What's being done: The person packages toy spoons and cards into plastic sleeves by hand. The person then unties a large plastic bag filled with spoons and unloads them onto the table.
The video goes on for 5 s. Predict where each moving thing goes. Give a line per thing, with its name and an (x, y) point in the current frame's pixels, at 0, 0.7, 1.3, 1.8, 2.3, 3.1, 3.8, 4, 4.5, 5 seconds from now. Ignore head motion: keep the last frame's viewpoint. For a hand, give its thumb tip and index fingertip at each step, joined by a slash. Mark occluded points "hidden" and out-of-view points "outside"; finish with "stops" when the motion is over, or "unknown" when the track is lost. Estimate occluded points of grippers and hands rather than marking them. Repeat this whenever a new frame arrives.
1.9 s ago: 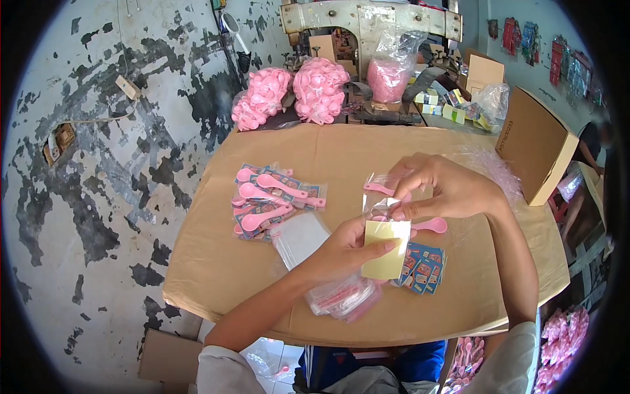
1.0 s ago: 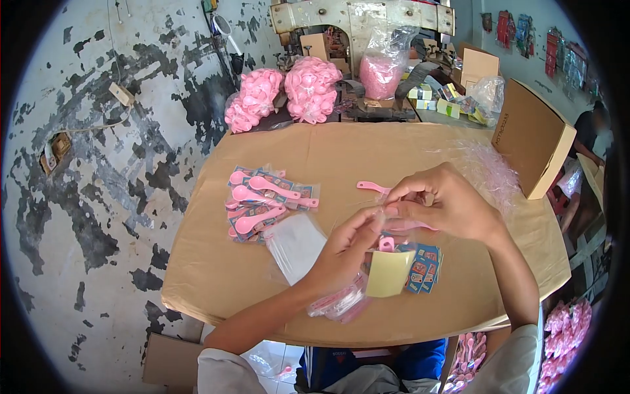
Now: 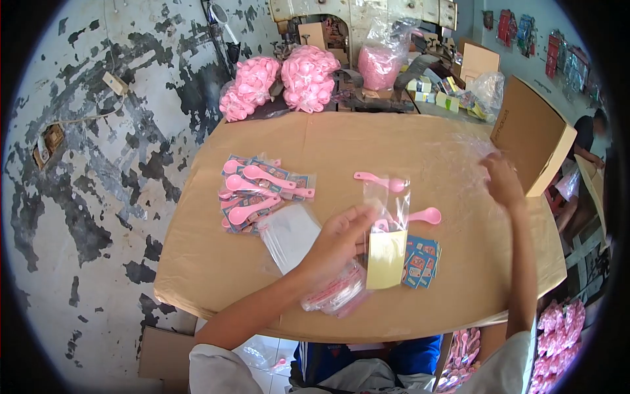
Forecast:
clear sleeve packed with card and pink spoon: (387, 246) (390, 255) (390, 262) (392, 262) (388, 254) (244, 200) stops
blue picture card: hidden hidden hidden hidden hidden hidden hidden (382, 230) (363, 216) (338, 220)
clear plastic sleeve: hidden hidden hidden hidden hidden (316, 246) (323, 201) (317, 200) (310, 197) (344, 224)
left hand: (370, 210)/(386, 211) (382, 221)/(394, 221) (379, 239)/(392, 238) (393, 251)/(370, 246) (385, 248)/(372, 235) (316, 260)/(313, 249) (326, 192)/(337, 188) (330, 195)/(336, 189) (324, 192)/(332, 182) (357, 221)/(363, 185)
right hand: (495, 169)/(486, 164) (404, 236)/(392, 222) (425, 236)/(415, 235) (431, 229)/(419, 220) (423, 248)/(419, 238) (338, 248)/(353, 250) (377, 240)/(384, 226) (384, 234)/(393, 225) (376, 227)/(369, 224) (360, 235)/(355, 238)

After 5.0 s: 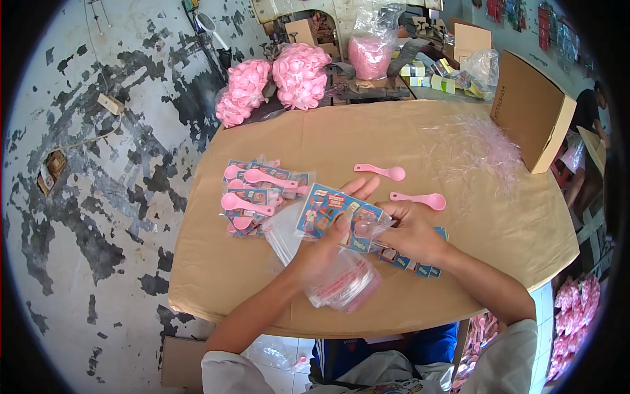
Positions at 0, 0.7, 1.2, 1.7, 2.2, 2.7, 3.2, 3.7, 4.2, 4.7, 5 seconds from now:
pink toy spoon: (380, 171) (384, 153) (355, 202) (358, 213) (390, 181) (394, 195) (397, 207) (399, 218) (398, 233) (390, 218) (393, 222)
blue picture card: (337, 216) (303, 203) (304, 206) (308, 213) (385, 175) (374, 214) (388, 236) (392, 254) (388, 263) (387, 252) (389, 256)
clear plastic sleeve: (343, 219) (315, 202) (316, 205) (316, 213) (388, 171) (373, 206) (388, 226) (394, 239) (391, 249) (387, 232) (390, 237)
left hand: (353, 215)/(358, 178) (338, 220)/(315, 170) (343, 214)/(322, 172) (358, 222)/(332, 181) (319, 189)/(301, 161) (392, 224)/(399, 197) (408, 233)/(413, 219) (404, 234)/(414, 219) (377, 212)/(380, 184) (366, 202)/(378, 193) (377, 209)/(392, 207)
right hand: (360, 229)/(356, 232) (383, 164)/(387, 160) (377, 204)/(371, 192) (360, 221)/(352, 211) (411, 142)/(408, 139) (395, 197)/(393, 175) (406, 209)/(398, 200) (397, 193)/(390, 188) (398, 194)/(401, 184) (478, 161)/(474, 148) (432, 205)/(425, 195)

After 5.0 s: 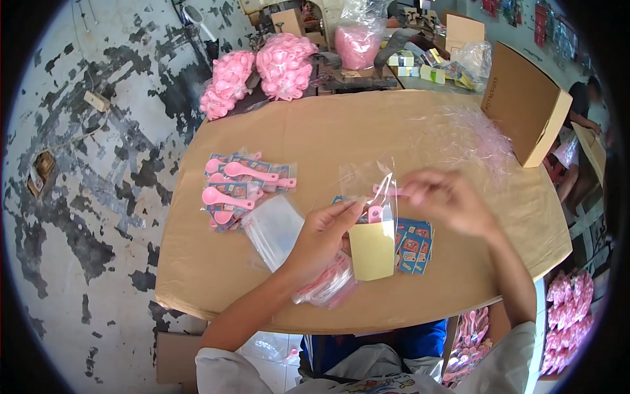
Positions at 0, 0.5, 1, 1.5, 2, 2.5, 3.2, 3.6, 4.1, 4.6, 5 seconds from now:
pink toy spoon: (375, 216) (381, 219) (378, 220) (383, 222) (254, 167) (251, 174) stops
blue picture card: (372, 251) (374, 254) (371, 256) (380, 256) (241, 177) (247, 171) stops
clear plastic sleeve: (372, 231) (374, 246) (372, 251) (380, 251) (246, 172) (251, 174) stops
blue picture card: hidden hidden hidden hidden hidden hidden (358, 215) (368, 169) (344, 196) (326, 199) (306, 210)
clear plastic sleeve: hidden hidden hidden hidden hidden (304, 235) (302, 174) (299, 165) (324, 192) (319, 195) (323, 212)
left hand: (356, 203)/(372, 201) (367, 214)/(377, 210) (349, 230)/(366, 227) (364, 244)/(359, 237) (248, 180)/(239, 166) (312, 252)/(310, 251) (305, 177)/(317, 172) (297, 175)/(310, 170) (322, 192)/(330, 178) (303, 181)/(331, 162) (353, 223)/(348, 191)
right hand: (416, 199)/(407, 188) (394, 213)/(382, 207) (404, 229)/(388, 224) (403, 234)/(388, 234) (322, 253)/(331, 239) (345, 213)/(342, 209) (365, 220)/(372, 204) (376, 181)/(370, 182) (358, 210)/(349, 203) (344, 212)/(335, 207) (341, 229)/(338, 214)

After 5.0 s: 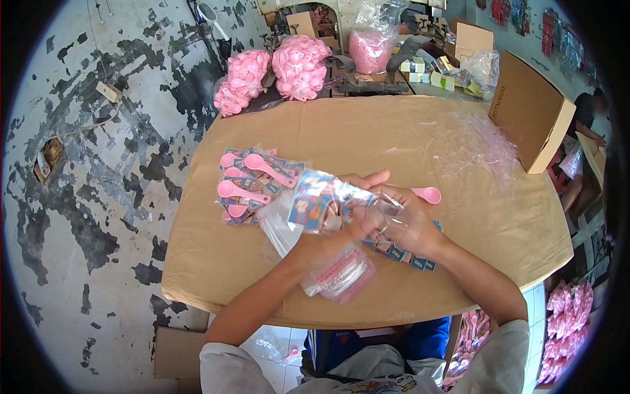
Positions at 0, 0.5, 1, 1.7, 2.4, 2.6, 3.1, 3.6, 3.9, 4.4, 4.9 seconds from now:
pink toy spoon: (423, 194) (423, 194) (429, 154) (399, 153) (365, 173) (418, 203) (439, 207) (438, 231) (431, 229) (432, 236) (430, 216)
blue picture card: (327, 202) (283, 185) (283, 183) (342, 166) (370, 221) (392, 248) (395, 248) (388, 262) (388, 262) (389, 276) (399, 256)
clear plastic sleeve: (343, 205) (308, 179) (308, 180) (355, 163) (366, 197) (396, 222) (399, 221) (395, 244) (396, 237) (397, 258) (401, 233)
left hand: (373, 214)/(368, 185) (333, 189)/(313, 161) (325, 187)/(308, 152) (320, 168)/(293, 143) (378, 197)/(397, 158) (403, 231)/(431, 201) (384, 179)/(395, 164) (389, 204)/(397, 187) (387, 196)/(400, 186) (394, 219)/(399, 202) (388, 205)/(396, 200)
right hand: (359, 222)/(356, 208) (408, 161)/(403, 169) (420, 153)/(419, 161) (407, 149)/(398, 152) (458, 154)/(457, 144) (437, 154)/(428, 152) (424, 170)/(417, 154) (413, 187)/(420, 179) (462, 158)/(462, 152) (417, 195)/(421, 186) (491, 149)/(483, 137)

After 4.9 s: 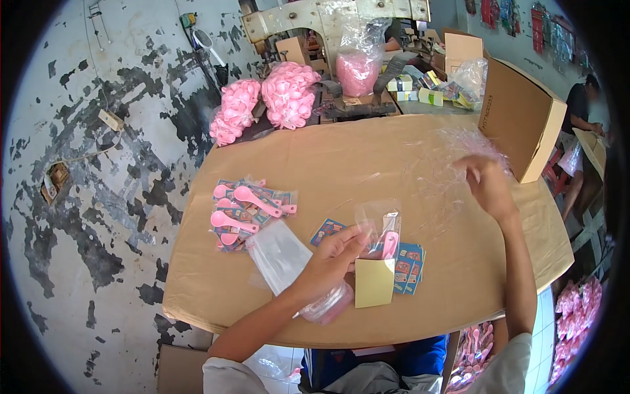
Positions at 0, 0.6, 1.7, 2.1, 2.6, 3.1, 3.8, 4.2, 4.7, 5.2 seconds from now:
pink toy spoon: (389, 248) (384, 258) (383, 262) (393, 248) hidden hidden hidden hidden hidden hidden
blue picture card: (374, 282) (367, 287) (375, 292) (386, 279) (258, 160) hidden hidden hidden hidden hidden
clear plastic sleeve: (376, 260) (370, 270) (376, 282) (387, 273) (258, 158) hidden hidden hidden hidden hidden
pile of packaged pink spoons: (246, 213) (246, 213) (246, 213) (246, 213) (246, 213) (238, 211) (228, 198) (219, 190) (320, 168) (512, 373)
left hand: (360, 234)/(372, 227) (363, 238)/(374, 232) (360, 267)/(362, 269) (371, 267)/(348, 265) (213, 204)/(213, 192) (222, 209)/(217, 221) (209, 178)/(218, 183) (196, 167)/(208, 163) (275, 205)/(260, 138) (512, 362)/(512, 350)
right hand: (473, 166)/(465, 155) (391, 254)/(383, 246) (406, 264)/(389, 262) (414, 246)/(407, 256) (278, 159)/(269, 152) (238, 211)/(247, 179) (236, 221)/(228, 178) (235, 215)/(225, 174) (405, 258)/(375, 147) outside/(515, 368)

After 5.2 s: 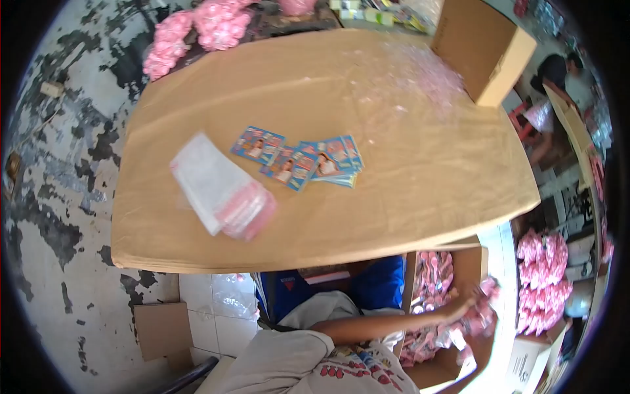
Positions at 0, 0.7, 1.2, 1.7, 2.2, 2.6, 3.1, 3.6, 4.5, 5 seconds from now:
large plastic bag of pink spoons: (222, 18) (222, 18) (222, 18) (222, 18) (225, 7) outside (124, 43) (151, 117) (161, 116) (165, 116)
left hand: (476, 299)/(475, 284) (272, 328)/(290, 316) (223, 238)/(185, 177) (221, 210)/(199, 148) (223, 24)/(204, 19) outside unknown
right hand: (457, 332)/(480, 305) (412, 296)/(424, 286) (408, 276)/(416, 274) (524, 251)/(523, 249) (436, 139)/(438, 142) (437, 144)/(435, 141) (437, 152)/(436, 149) (343, 119)/(332, 112) (205, 90)/(203, 83) (222, 101)/(215, 85)

